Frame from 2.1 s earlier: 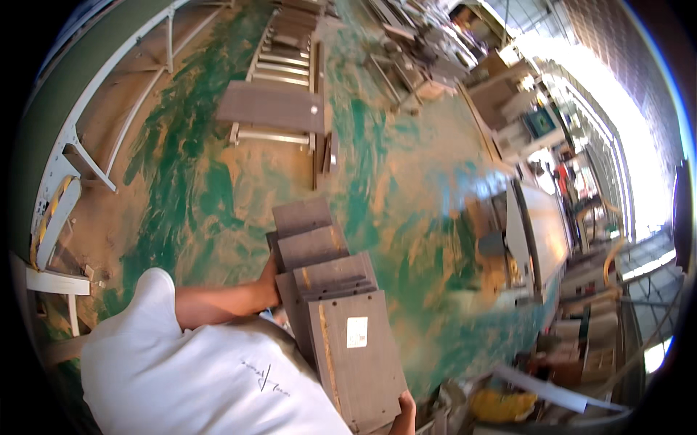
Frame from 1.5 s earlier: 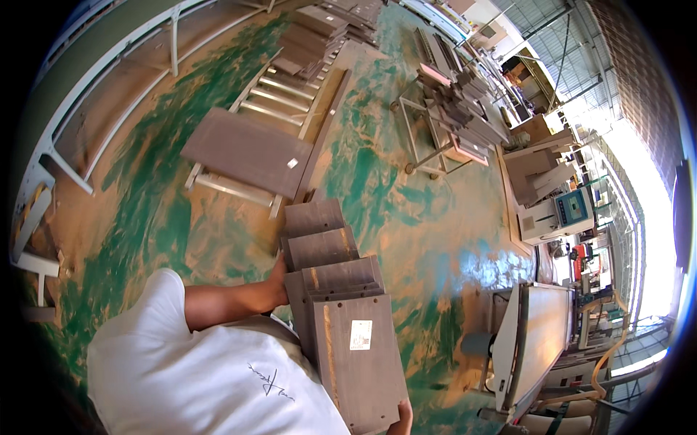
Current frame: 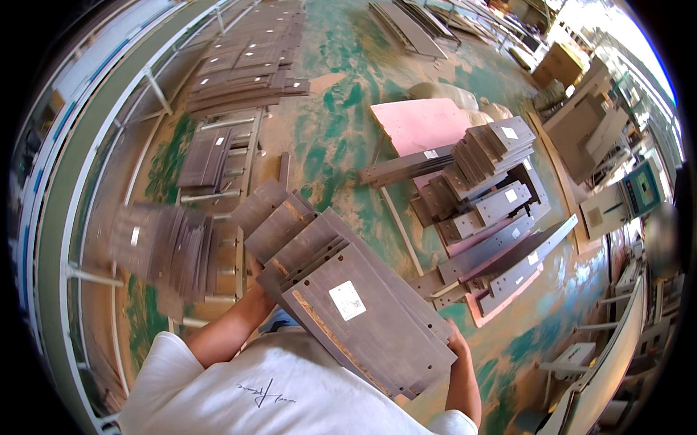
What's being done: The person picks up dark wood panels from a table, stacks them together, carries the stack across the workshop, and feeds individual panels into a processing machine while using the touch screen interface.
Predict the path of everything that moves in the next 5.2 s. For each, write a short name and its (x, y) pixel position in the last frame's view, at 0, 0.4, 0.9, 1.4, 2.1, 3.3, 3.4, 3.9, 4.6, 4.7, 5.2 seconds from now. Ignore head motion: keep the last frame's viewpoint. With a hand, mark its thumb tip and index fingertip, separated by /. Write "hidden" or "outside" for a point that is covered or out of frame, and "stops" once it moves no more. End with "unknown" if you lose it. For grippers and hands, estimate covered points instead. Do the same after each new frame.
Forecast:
stack of narrow drilled dark wood panels: (343, 296) (357, 164) (361, 126) (364, 112) (395, 130) (449, 114) (449, 114) (449, 109) (436, 120) stops
left hand: (269, 241)/(296, 236) (326, 138)/(342, 145) (364, 107)/(374, 119) (388, 104)/(388, 117) (392, 112)/(385, 130) (443, 115)/(438, 131) (443, 114)/(439, 131) (442, 113)/(437, 127) (450, 88)/(450, 92) (459, 107)/(460, 114) (368, 290)/(372, 291)
right hand: (434, 327)/(431, 324) (409, 279)/(405, 282) (350, 237)/(342, 240) (307, 182)/(306, 185) (336, 187)/(334, 189) (392, 171)/(391, 168) (392, 170)/(391, 168) (409, 155)/(408, 166) (291, 212)/(288, 210) (252, 233)/(251, 228) (280, 309)/(278, 308)

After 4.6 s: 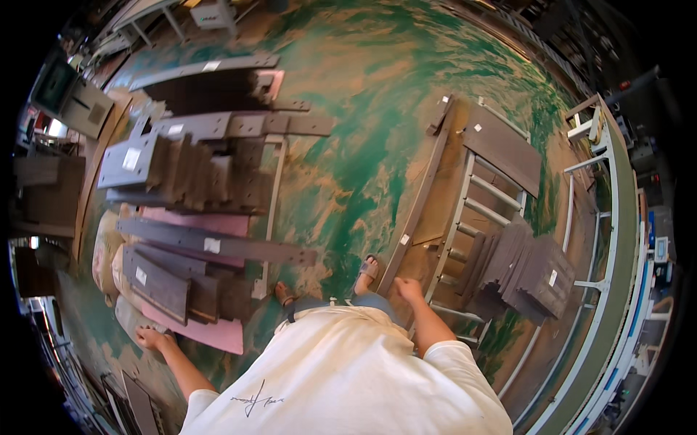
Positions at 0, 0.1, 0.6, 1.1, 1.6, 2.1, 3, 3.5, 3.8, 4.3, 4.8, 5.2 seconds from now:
left hand: (139, 319)/(141, 317) (147, 280)/(150, 274) (366, 153)/(361, 153) (417, 70)/(410, 72) (367, 55)/(364, 59) (381, 32)/(381, 35) outside/(420, 1) outside outside outside outside outside
right hand: (386, 277)/(387, 283) (431, 273)/(429, 280) (434, 191)/(435, 193) (476, 176)/(473, 180) (449, 108)/(448, 114) (454, 54)/(455, 59) (480, 23)/(479, 25) (483, 17)/(482, 18) (482, 19)/(481, 21) (496, 9)/(495, 10) (496, 9)/(495, 11) (491, 13)/(489, 15)

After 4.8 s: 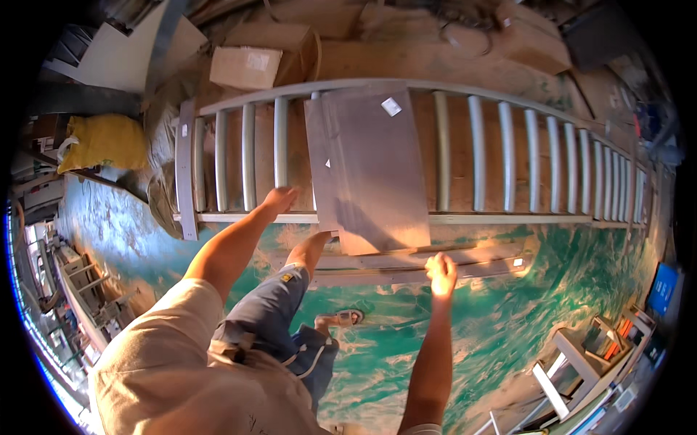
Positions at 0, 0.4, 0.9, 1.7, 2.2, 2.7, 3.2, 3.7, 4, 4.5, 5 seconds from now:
stack of wide dark wood panels: (368, 169) (363, 165) (370, 162) (389, 181) (466, 334) (503, 392) (564, 375) (621, 328) (639, 308) (652, 298) (656, 299)
dark wood panel with white label: (377, 169) (373, 161) (379, 157) (400, 174) (481, 335) (512, 397) (568, 379) (624, 332) (642, 310) (653, 301) (657, 302)
left hand: (297, 192)/(295, 199) (324, 151)/(312, 165) (336, 156)/(315, 168) (328, 159)/(330, 176) (419, 336)/(406, 326) (509, 395)/(483, 386) (581, 375)/(560, 375) (633, 324)/(619, 323) (649, 301)/(638, 302) (660, 288)/(651, 290) (662, 289)/(656, 291)
right hand: (436, 255)/(433, 255) (433, 167)/(428, 173) (437, 170)/(430, 175) (460, 188)/(448, 193) (531, 347)/(513, 344) (526, 397)/(513, 391) (562, 393)/(556, 390) (618, 342)/(613, 340) (640, 318)/(634, 319) (651, 310)/(645, 311) (652, 313)/(648, 313)

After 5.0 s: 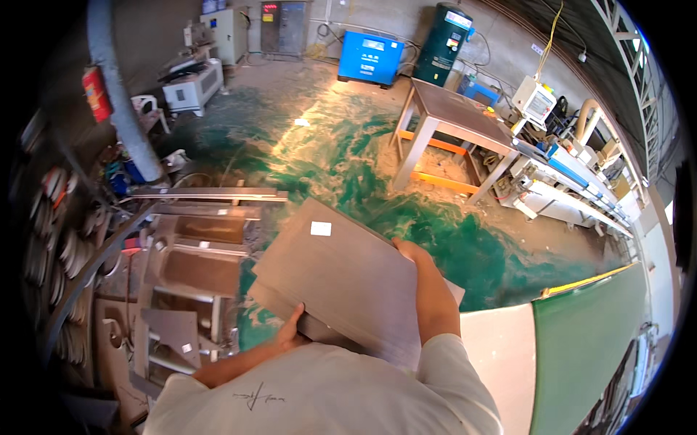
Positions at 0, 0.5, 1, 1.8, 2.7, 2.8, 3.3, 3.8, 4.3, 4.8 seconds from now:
stack of wide dark wood panels: (343, 285) (404, 195) (441, 159) (456, 158) (466, 129) (468, 128) (474, 122) stops
dark wood panel with white label: (351, 281) (411, 190) (448, 152) (463, 153) (472, 125) (473, 124) (477, 122) (479, 124) (475, 125) (491, 140)
left hand: (302, 305)/(316, 313) (381, 179)/(384, 196) (423, 134)/(422, 148) (447, 123)/(443, 127) (461, 119)/(449, 123) (461, 118)/(449, 123) (459, 112)/(453, 117) (474, 128)/(464, 124) (468, 133)/(460, 127) (493, 153)/(482, 149)
right hand: (392, 241)/(394, 248) (448, 180)/(447, 191) (478, 156)/(477, 165) (492, 146)/(492, 156) (501, 151)/(492, 151) (499, 148)/(490, 148) (495, 142)/(489, 144) (524, 121)/(523, 121) (521, 107)/(523, 105) (498, 142)/(496, 147)

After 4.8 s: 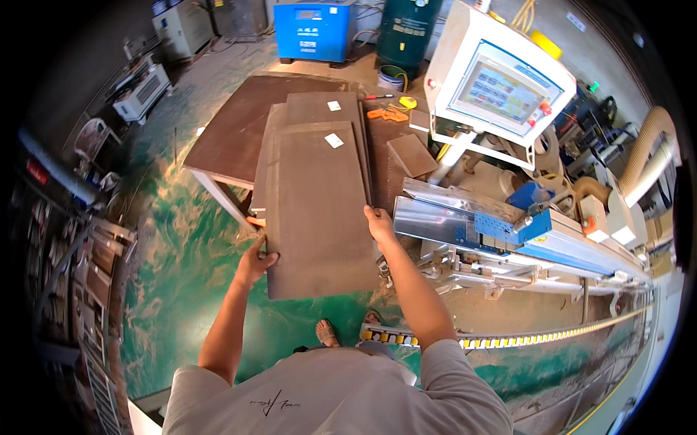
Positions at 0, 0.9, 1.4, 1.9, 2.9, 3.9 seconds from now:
dark wood panel with white label: (317, 209) (414, 284) (445, 293) (452, 290) (456, 295) (457, 294)
left hand: (272, 259)/(259, 241) (368, 252)/(373, 260) (404, 247)/(404, 256) (407, 246)/(403, 253) (404, 241)/(403, 249) (404, 242)/(401, 248)
right hand: (358, 207)/(362, 213) (460, 280)/(459, 293) (478, 298)/(470, 312) stops

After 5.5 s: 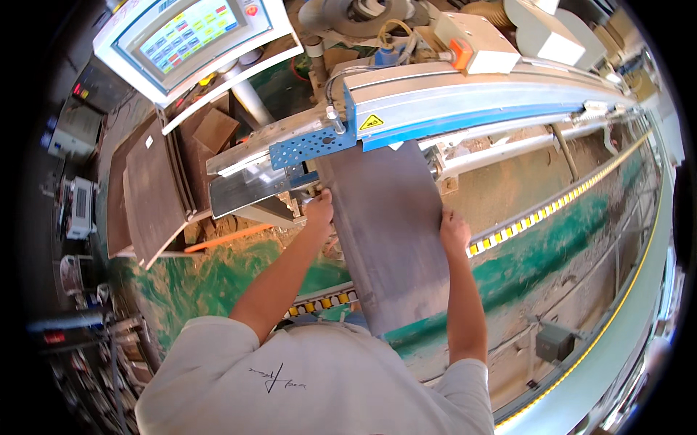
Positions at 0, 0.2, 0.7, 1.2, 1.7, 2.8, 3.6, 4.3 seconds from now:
dark wood panel with white label: (390, 231) (418, 217) (457, 208) stops
dark wood panel with white label: (159, 187) (159, 187) (159, 187) (159, 187) (158, 194) (284, 265) (312, 247) (364, 242)
left hand: (328, 189)/(335, 196) (356, 184)/(360, 192) (336, 197)/(335, 217) (148, 237)/(136, 236) (166, 243)/(156, 239) (228, 253)/(237, 251) (262, 206)/(269, 210) (303, 188)/(308, 192)
right hand: (447, 206)/(449, 219) (464, 224)/(465, 222) (386, 272)/(387, 268) (217, 230)/(221, 217) (196, 215)/(205, 194) (336, 237)/(356, 245) (368, 231)/(379, 245) (420, 211)/(424, 227)

